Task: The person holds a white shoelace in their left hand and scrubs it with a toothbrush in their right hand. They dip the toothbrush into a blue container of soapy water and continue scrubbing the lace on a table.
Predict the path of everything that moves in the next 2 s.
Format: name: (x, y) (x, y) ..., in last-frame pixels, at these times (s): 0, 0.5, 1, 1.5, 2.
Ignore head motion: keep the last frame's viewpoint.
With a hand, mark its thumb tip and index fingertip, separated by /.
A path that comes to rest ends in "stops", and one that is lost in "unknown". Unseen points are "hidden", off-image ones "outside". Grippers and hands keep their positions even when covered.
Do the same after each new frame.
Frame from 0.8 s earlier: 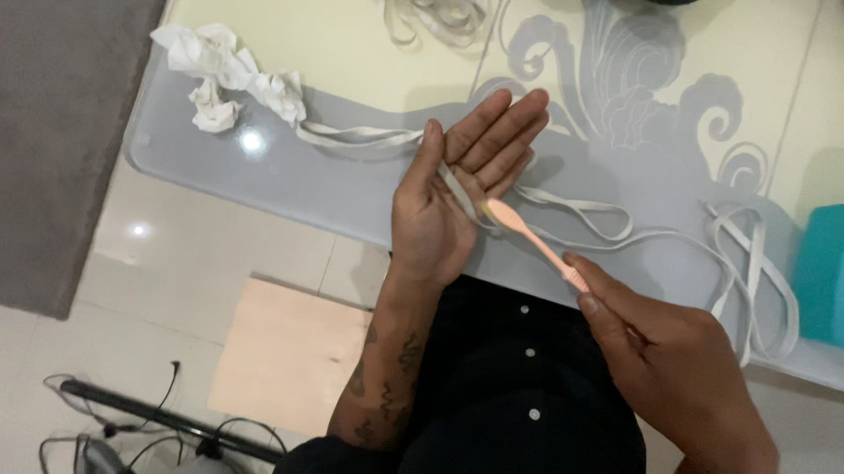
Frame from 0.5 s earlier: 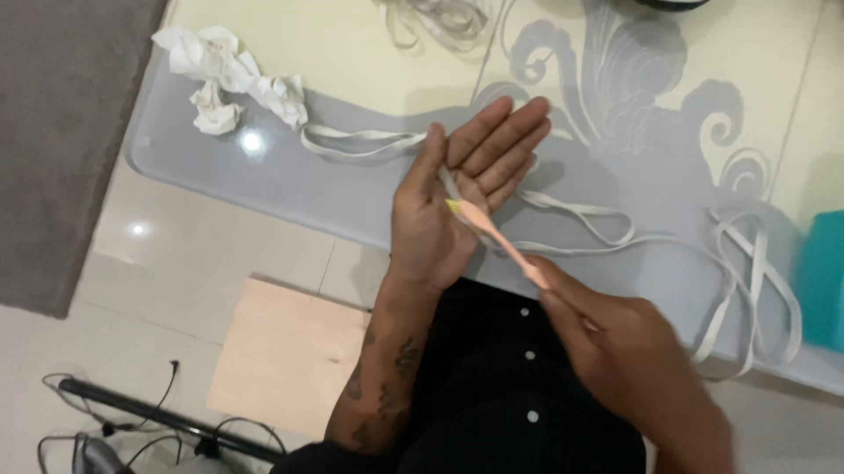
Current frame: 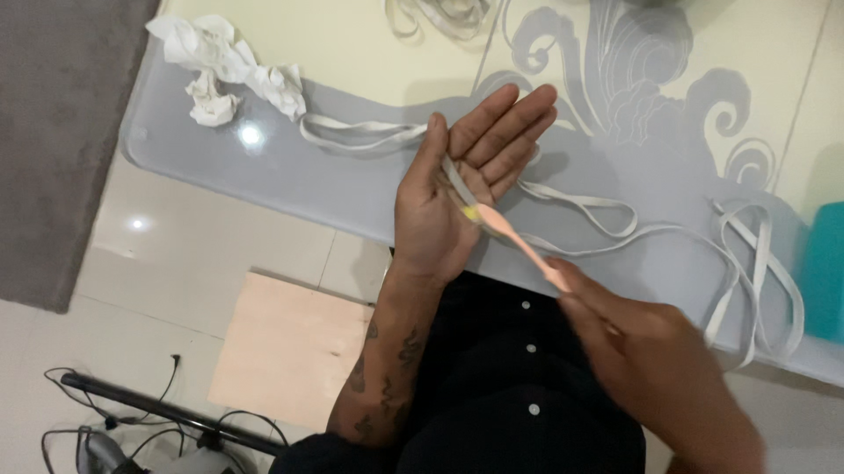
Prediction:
peach toothbrush: (525, 248) (525, 241) (521, 238) (526, 227) (523, 219)
left hand: (436, 115)/(520, 90) (438, 112)/(523, 84) (438, 115)/(519, 85) (427, 113)/(505, 81) (413, 116)/(500, 81)
right hand: (570, 314)/(551, 263) (575, 301)/(553, 253) (572, 286)/(555, 243) (566, 282)/(550, 240) (570, 276)/(557, 229)

